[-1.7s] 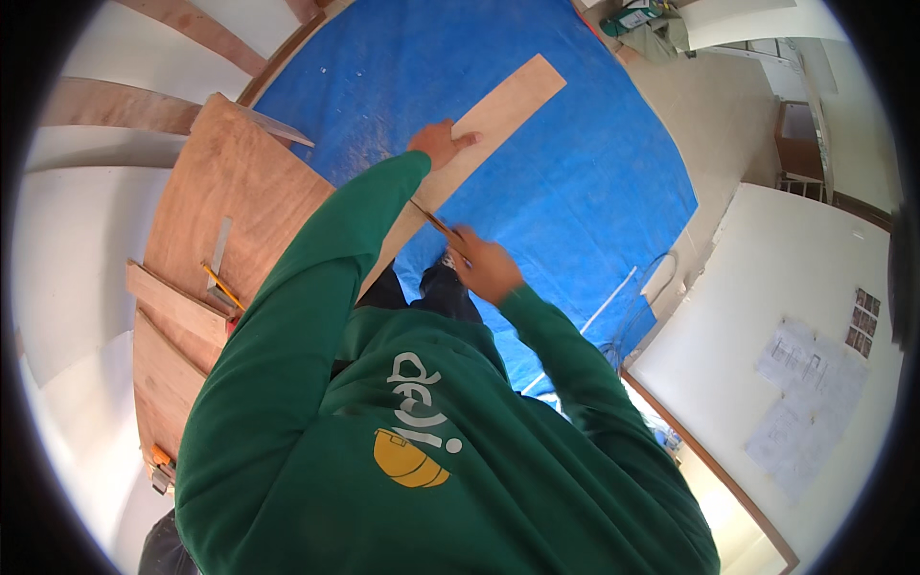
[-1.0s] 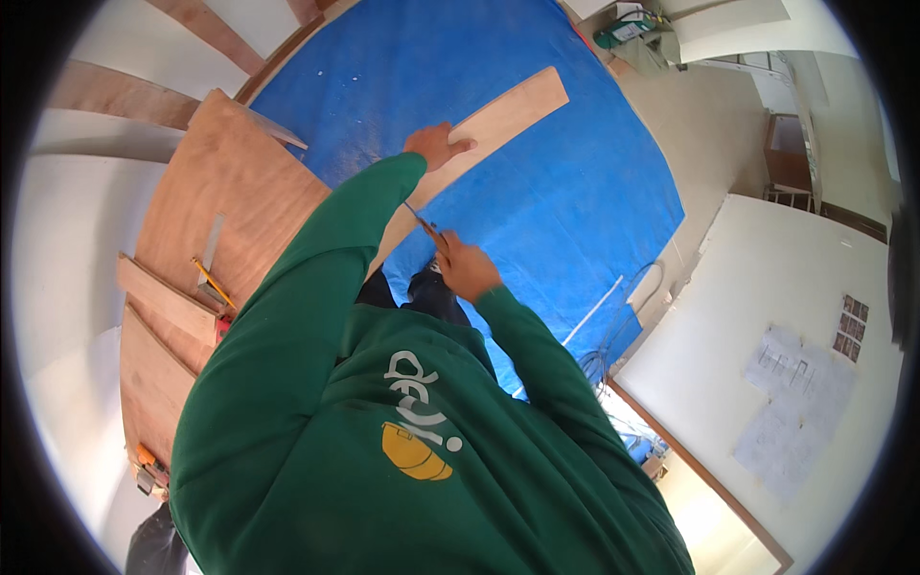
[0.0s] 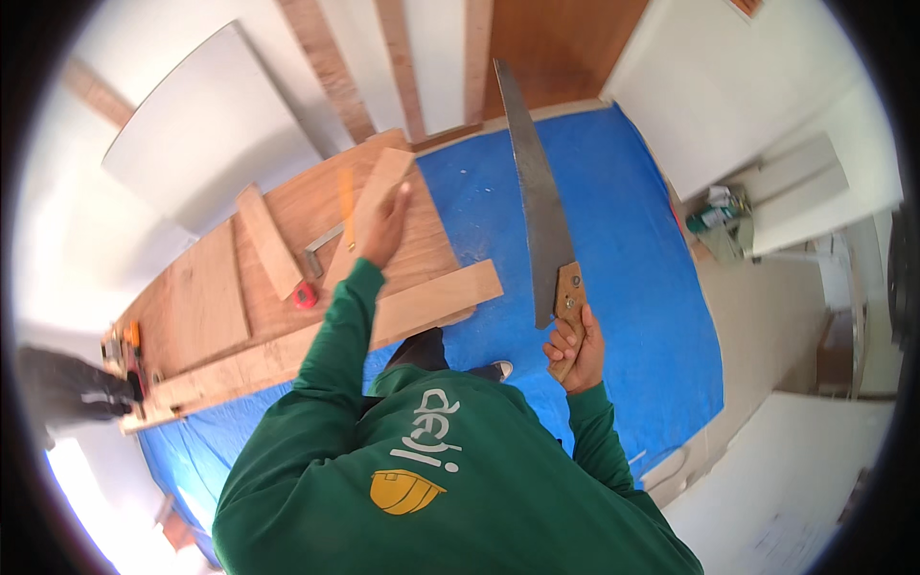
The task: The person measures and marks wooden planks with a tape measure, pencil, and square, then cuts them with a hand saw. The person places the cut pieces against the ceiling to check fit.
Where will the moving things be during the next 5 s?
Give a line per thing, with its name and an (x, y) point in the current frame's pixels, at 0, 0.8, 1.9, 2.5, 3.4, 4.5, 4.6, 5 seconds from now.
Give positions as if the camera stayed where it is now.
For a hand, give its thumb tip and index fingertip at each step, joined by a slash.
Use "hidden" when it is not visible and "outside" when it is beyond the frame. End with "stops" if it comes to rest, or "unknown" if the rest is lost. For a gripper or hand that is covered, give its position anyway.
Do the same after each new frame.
hand saw with wooden handle: (546, 230) (454, 263) (360, 277) (372, 293) (341, 223) (376, 222) (379, 214) (359, 203)
yellow pencil: (346, 206) (346, 206) (346, 206) (346, 206) (346, 206) (469, 205) (474, 211) (500, 202)
left hand: (411, 192)/(407, 183) (383, 203)/(419, 197) (343, 238)/(335, 234) (361, 267)/(364, 259) (322, 223)/(319, 230) (361, 216)/(334, 211) (367, 216)/(341, 205) (351, 215)/(334, 225)
right hand: (589, 304)/(568, 310) (517, 365)/(488, 371) (472, 307)/(429, 336) (432, 303)/(407, 334) (553, 258)/(549, 270) (487, 241)/(486, 239) (492, 257)/(492, 255) (539, 279)/(543, 275)

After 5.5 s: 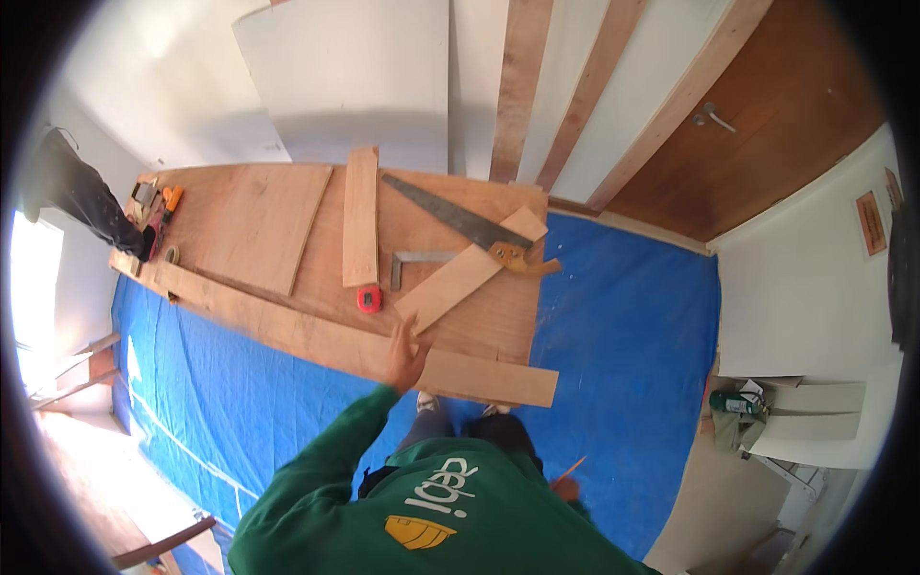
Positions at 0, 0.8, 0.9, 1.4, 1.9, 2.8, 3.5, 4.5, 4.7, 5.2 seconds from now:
yellow pencil: (569, 471) (616, 418) (594, 437) (514, 462) (514, 461) (480, 387) (576, 380) (414, 352) (401, 344) (428, 357)
red tape measure: (369, 299) (369, 299) (369, 299) (369, 299) (369, 299) (427, 382) (348, 339) stops
left hand: (430, 336)/(415, 307) (331, 333)/(323, 315) (333, 318)/(326, 299) (387, 246)/(343, 227) (395, 282)/(378, 252) (443, 388)/(445, 370) (361, 341)/(356, 338) stops
right hand: (547, 469)/(548, 474) (602, 418)/(607, 416) (582, 438)/(585, 436) (504, 464)/(507, 465) (497, 467)/(503, 471) (470, 390)/(469, 391) (571, 384)/(571, 388) (406, 350)/(409, 350) (394, 343)/(397, 345) (456, 345)/(450, 339)

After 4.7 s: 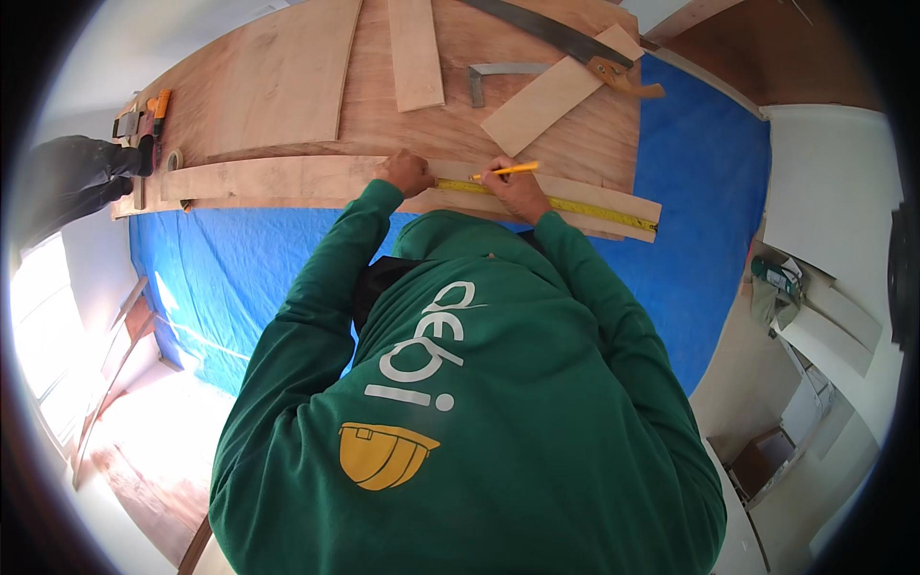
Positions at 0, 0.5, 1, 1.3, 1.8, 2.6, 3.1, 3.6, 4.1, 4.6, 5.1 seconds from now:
long plywood plank: (410, 183) (410, 183) (410, 183) (410, 183) (410, 183) (410, 183) (410, 183) (410, 183) (410, 183) (424, 188) (451, 183)
yellow pencil: (509, 170) (570, 181) (579, 181) (537, 184) (510, 185) (507, 186) (583, 179) (559, 174) (560, 193) (574, 148) (584, 157)
red tape measure: (424, 180) (427, 181) (428, 180) (426, 181) (426, 180) (427, 180) (445, 177) (359, 116) (358, 107) (357, 98) (357, 98)
left hand: (432, 181)/(420, 178) (435, 183)/(425, 176) (436, 182)/(424, 178) (436, 182)/(425, 178) (436, 181)/(424, 177) (437, 182)/(423, 178) (460, 177)/(454, 173) (366, 90)/(373, 102) (388, 93)/(377, 71) (439, 210)/(447, 162) (504, 216)/(529, 168)
right hand: (484, 173)/(486, 176) (569, 169)/(556, 163) (565, 170)/(563, 178) (515, 176)/(515, 176) (483, 186)/(487, 184) (483, 186)/(485, 184) (551, 162)/(550, 156) (534, 179)/(534, 190) (549, 195)/(554, 215) (559, 143)/(563, 162) (571, 163)/(564, 174)

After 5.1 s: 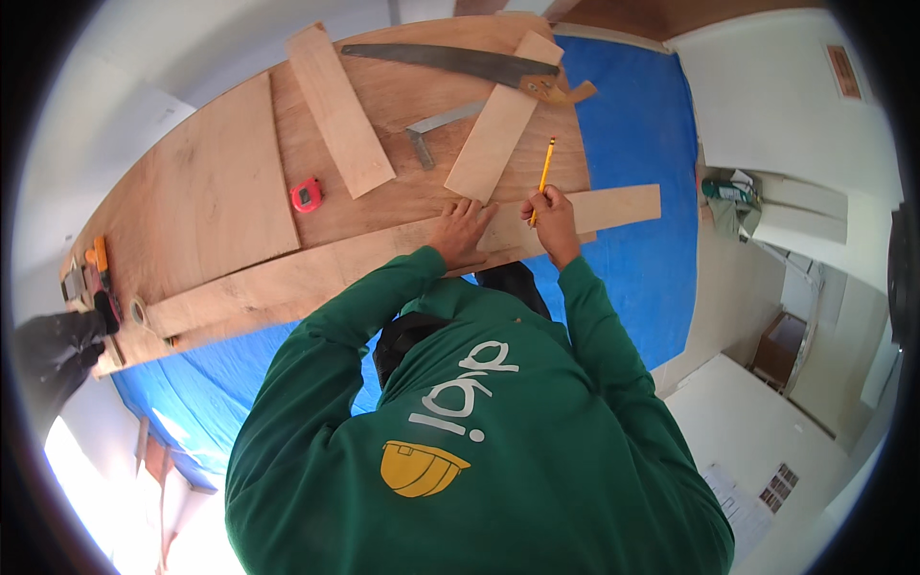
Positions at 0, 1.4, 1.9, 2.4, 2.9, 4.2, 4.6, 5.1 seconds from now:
long plywood plank: (424, 243) (544, 213) stops
yellow pencil: (543, 180) (617, 282) (633, 308) (648, 302) (650, 304) (619, 206) (620, 205) (609, 203)
metal try square: (434, 122) (372, 113) (546, 156) (581, 211) (570, 197) (577, 200) stops
left hand: (485, 256)/(493, 205) (358, 134)/(329, 127) (545, 188)/(523, 184) (580, 172)/(558, 169) (552, 166)/(542, 162) (564, 175)/(550, 166) stops
right hand: (533, 190)/(530, 202) (597, 290)/(590, 286) (615, 313)/(607, 311) (628, 306)/(621, 304) (630, 294)/(624, 290) (603, 200)/(599, 193) (605, 198)/(599, 191) (594, 196)/(590, 191)

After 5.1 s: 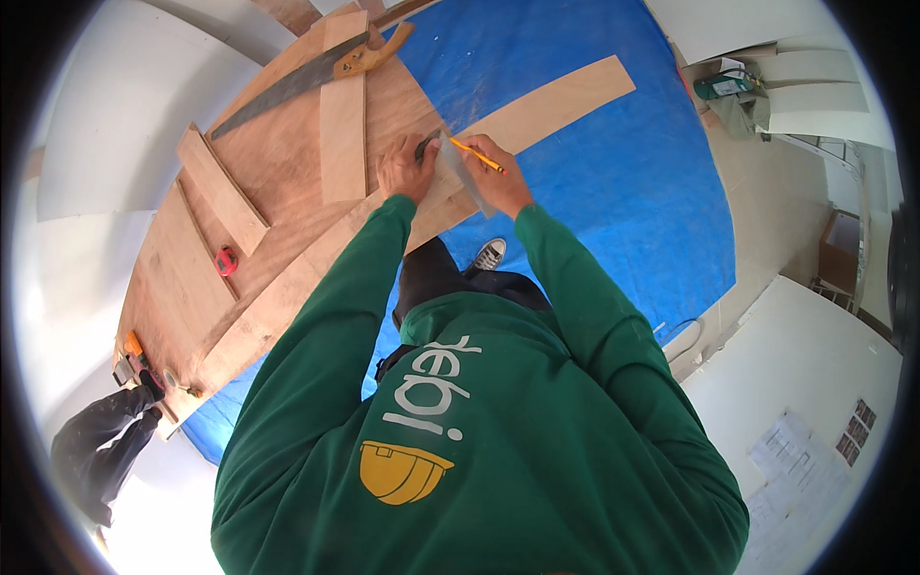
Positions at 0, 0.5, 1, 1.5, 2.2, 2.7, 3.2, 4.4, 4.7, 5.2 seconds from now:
hand saw with wooden handle: (308, 78) (308, 78) (308, 78) (321, 77) (479, 102) (523, 165) (536, 189) (481, 144) (459, 111) (550, 228)
long plywood plank: (420, 191) (420, 191) (420, 191) (352, 250) (410, 207) (432, 188) (415, 191) stops
yellow pencil: (476, 154) (536, 236) (339, 197) (283, 195) stops
metal try square: (456, 162) (455, 163) (263, 190) (256, 177) stops
left hand: (436, 143)/(424, 142) (432, 142)/(419, 140) (262, 215)/(260, 214) (364, 262)/(332, 228) (393, 257)/(363, 214) (449, 161)/(438, 144) (476, 138)/(466, 145) (483, 148)/(477, 152) (456, 150)/(450, 139) (444, 178)/(434, 169)
right hand: (464, 153)/(464, 148) (529, 232)/(528, 228) (344, 206)/(369, 206) (420, 66)/(412, 45) (555, 185)/(564, 163) (573, 230)/(576, 204) (596, 279)/(600, 247) (554, 240)/(561, 219) (498, 145)/(506, 136) (612, 326)/(618, 295)

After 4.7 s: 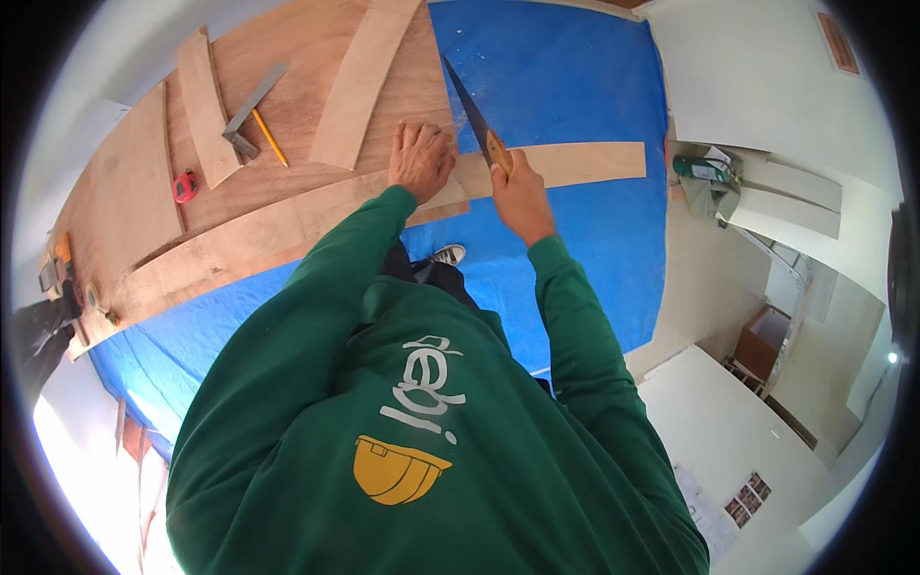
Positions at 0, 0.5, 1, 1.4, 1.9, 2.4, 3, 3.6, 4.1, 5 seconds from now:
hand saw with wooden handle: (477, 124) (534, 263) (498, 160) (487, 141) (525, 238) (515, 221) (502, 194) (487, 161) (480, 129) (523, 250)
left hand: (451, 153)/(447, 141) (429, 175)/(421, 163) stops
right hand: (496, 166)/(505, 159) (556, 358)/(565, 332) (514, 234)/(524, 220) (508, 219)/(518, 208) (559, 345)/(567, 323) (544, 309)/(554, 290) (529, 275)/(539, 256) (515, 244)/(526, 230) (496, 194)/(507, 185) (552, 358)/(565, 334)

